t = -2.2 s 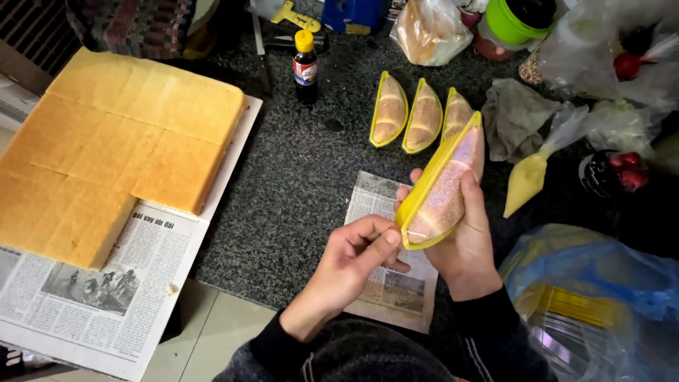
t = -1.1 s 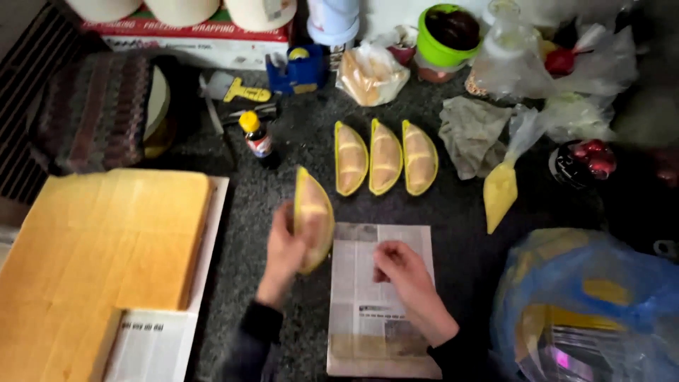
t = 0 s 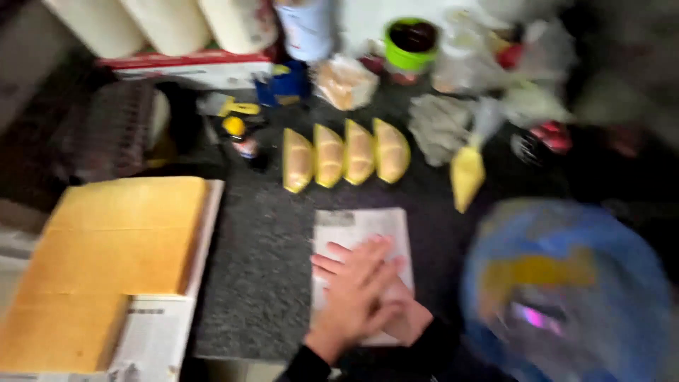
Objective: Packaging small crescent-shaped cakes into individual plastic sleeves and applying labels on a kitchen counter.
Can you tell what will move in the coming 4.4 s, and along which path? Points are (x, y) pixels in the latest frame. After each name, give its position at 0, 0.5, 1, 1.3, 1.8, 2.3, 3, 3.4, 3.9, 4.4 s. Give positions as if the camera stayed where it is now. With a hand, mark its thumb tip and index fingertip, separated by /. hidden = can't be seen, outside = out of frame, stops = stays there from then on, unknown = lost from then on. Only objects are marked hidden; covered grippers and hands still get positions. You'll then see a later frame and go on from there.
blue plastic bag of cake cases: (562, 292) (548, 327) (531, 323) (545, 324) (538, 310) (529, 307) (534, 265) (533, 268) (534, 273) (534, 277)
left hand: (398, 306)/(399, 264) (498, 355)/(480, 377) outside/(532, 377) outside outside outside outside/(547, 364) outside outside/(530, 367) outside
right hand: (350, 272)/(339, 248) (617, 355)/(589, 333) outside/(589, 379) outside outside outside outside/(600, 354) (596, 379)/(620, 358) outside (542, 366)/(569, 343)

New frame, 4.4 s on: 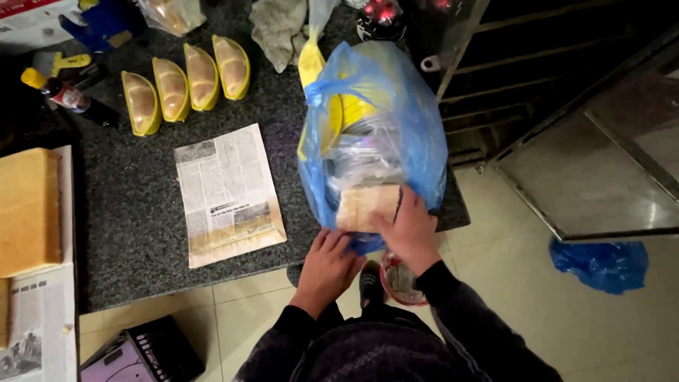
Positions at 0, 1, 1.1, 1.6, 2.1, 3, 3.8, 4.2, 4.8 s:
blue plastic bag of cake cases: (373, 143) (368, 130) stops
clear packet of yellow labels: (369, 208) (353, 199) (356, 201) (357, 188) (356, 199) (333, 217) (320, 211) stops
left hand: (368, 257)/(354, 256) (347, 218)/(330, 188) (342, 221)/(328, 190) (347, 226)/(317, 180) (321, 196)/(311, 170) (325, 203)/(339, 192) (335, 218)/(321, 192) (325, 219)/(322, 199) (336, 216)/(322, 194)
right hand: (371, 212)/(403, 190) (356, 210)/(365, 177) (357, 210)/(375, 182) (387, 180)/(381, 166) (382, 189)/(362, 199) (344, 207)/(331, 188) (326, 215)/(321, 181) (330, 202)/(315, 181) (325, 217)/(324, 190)

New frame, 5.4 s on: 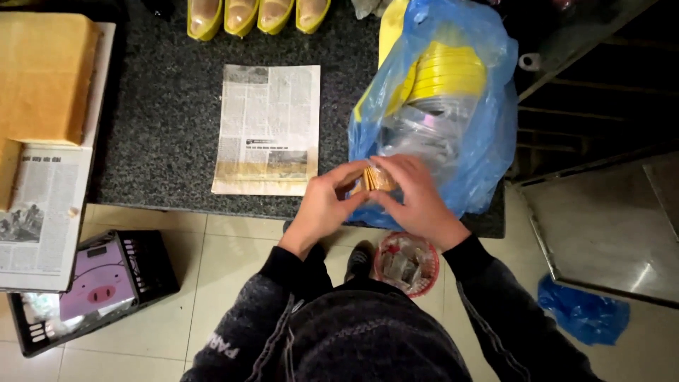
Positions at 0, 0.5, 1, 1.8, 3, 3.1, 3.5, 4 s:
clear packet of yellow labels: (377, 179) (378, 176) (377, 175) (377, 177) (370, 184) (369, 186) (394, 168) (367, 163)
yellow and white label sleeve: hidden hidden hidden hidden (324, 146) (296, 146) (250, 169) (210, 166)
left hand: (374, 195)/(374, 163) (374, 194)/(368, 160) (372, 191)/(369, 159) (375, 192)/(366, 162) (327, 156)/(316, 124) (289, 148)/(270, 120) (233, 162)/(217, 146) (185, 139)/(186, 130)
right hand: (367, 201)/(372, 160) (370, 192)/(370, 159) (370, 189)/(368, 161) (371, 190)/(369, 161) (378, 185)/(369, 163) (383, 186)/(374, 165) (405, 153)/(411, 133) (220, 173)/(205, 141)

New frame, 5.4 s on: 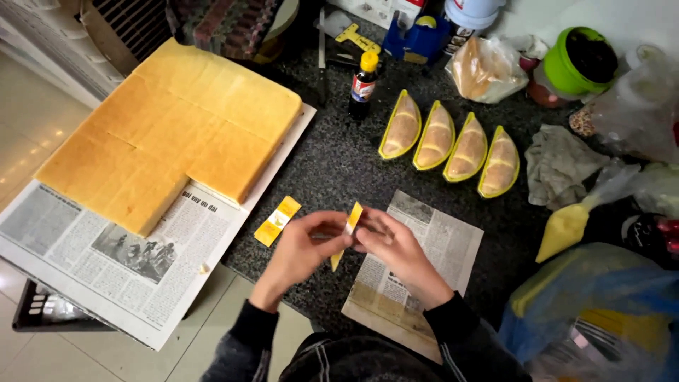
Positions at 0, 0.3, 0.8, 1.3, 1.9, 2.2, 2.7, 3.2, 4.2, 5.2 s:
crescent cake in yellow plastic case: (400, 125) (400, 125) (400, 125) (400, 125) (400, 125) (400, 125) (383, 124) (394, 221) (358, 253) (362, 243)
yellow and white label sleeve: (347, 233) (361, 236) (361, 229) (391, 227) (345, 186) (306, 180) (312, 170) (320, 165) (359, 234) (376, 238)
left hand: (351, 241)/(344, 215) (370, 244)/(365, 217) (363, 233)/(350, 206) (395, 252)/(381, 211) (365, 208)/(334, 158) (327, 194)/(285, 156) (331, 185)/(290, 145) (320, 176)/(297, 139) (364, 245)/(330, 182) (365, 237)/(364, 212)
right hand: (358, 232)/(358, 208) (367, 234)/(369, 205) (376, 231)/(370, 208) (404, 208)/(387, 213) (406, 151)/(402, 158) (397, 112)/(423, 114) (374, 109)/(406, 111) (421, 198)/(398, 205) (385, 247)/(380, 224) (402, 227)/(385, 216)

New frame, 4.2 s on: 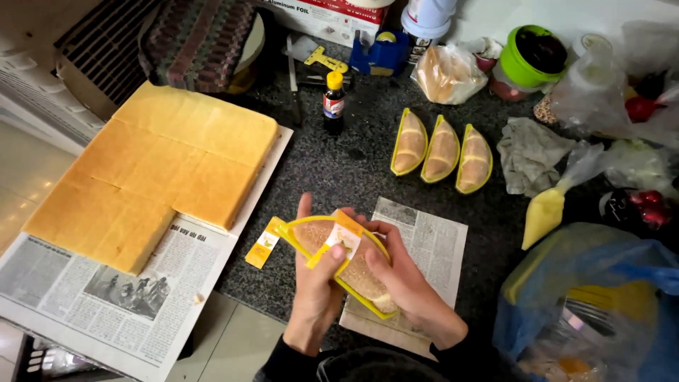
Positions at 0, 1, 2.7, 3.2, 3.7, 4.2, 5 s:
crescent cake in yellow plastic case: (342, 260) (347, 249) (300, 159) stops
crescent cake in yellow plastic case: (410, 142) (410, 142) hidden outside stops
yellow and white label sleeve: (339, 241) (359, 243) (302, 154) stops
yellow and white label sleeve: (265, 243) (265, 243) (288, 219) (250, 260) (250, 264) (232, 282) (227, 295)
left hand: (340, 250)/(307, 195) (346, 244)/(346, 220) (277, 238)/(281, 237) (258, 270)/(244, 248) (253, 295)/(251, 259) (236, 335)/(224, 290) (223, 346)/(217, 303)
right hand: (366, 250)/(361, 230) (383, 230)/(367, 222) unknown

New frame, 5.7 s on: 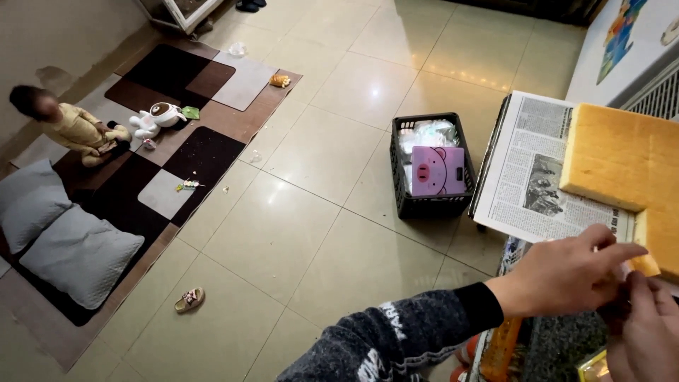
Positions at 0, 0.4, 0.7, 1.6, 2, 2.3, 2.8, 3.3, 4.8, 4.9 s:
crescent cake in yellow plastic case: (596, 367) (596, 367) (596, 367) (596, 367) (602, 366) outside outside outside outside outside
yellow and white label sleeve: (637, 265) (629, 285) (637, 300) (646, 259) (642, 256) outside outside outside outside outside
yellow and white label sleeve: hidden hidden hidden outside outside outside outside outside (626, 321) (622, 322)
left hand: (618, 284)/(636, 246) (627, 314)/(652, 234) (632, 334)/(673, 244) (668, 290)/(653, 228) (660, 277)/(645, 223) outside outside outside (626, 329)/(648, 311) (618, 331)/(647, 314)
right hand: (639, 274)/(630, 279) (641, 286)/(633, 297) (622, 326)/(635, 279) outside (607, 362)/outside outside outside outside outside outside

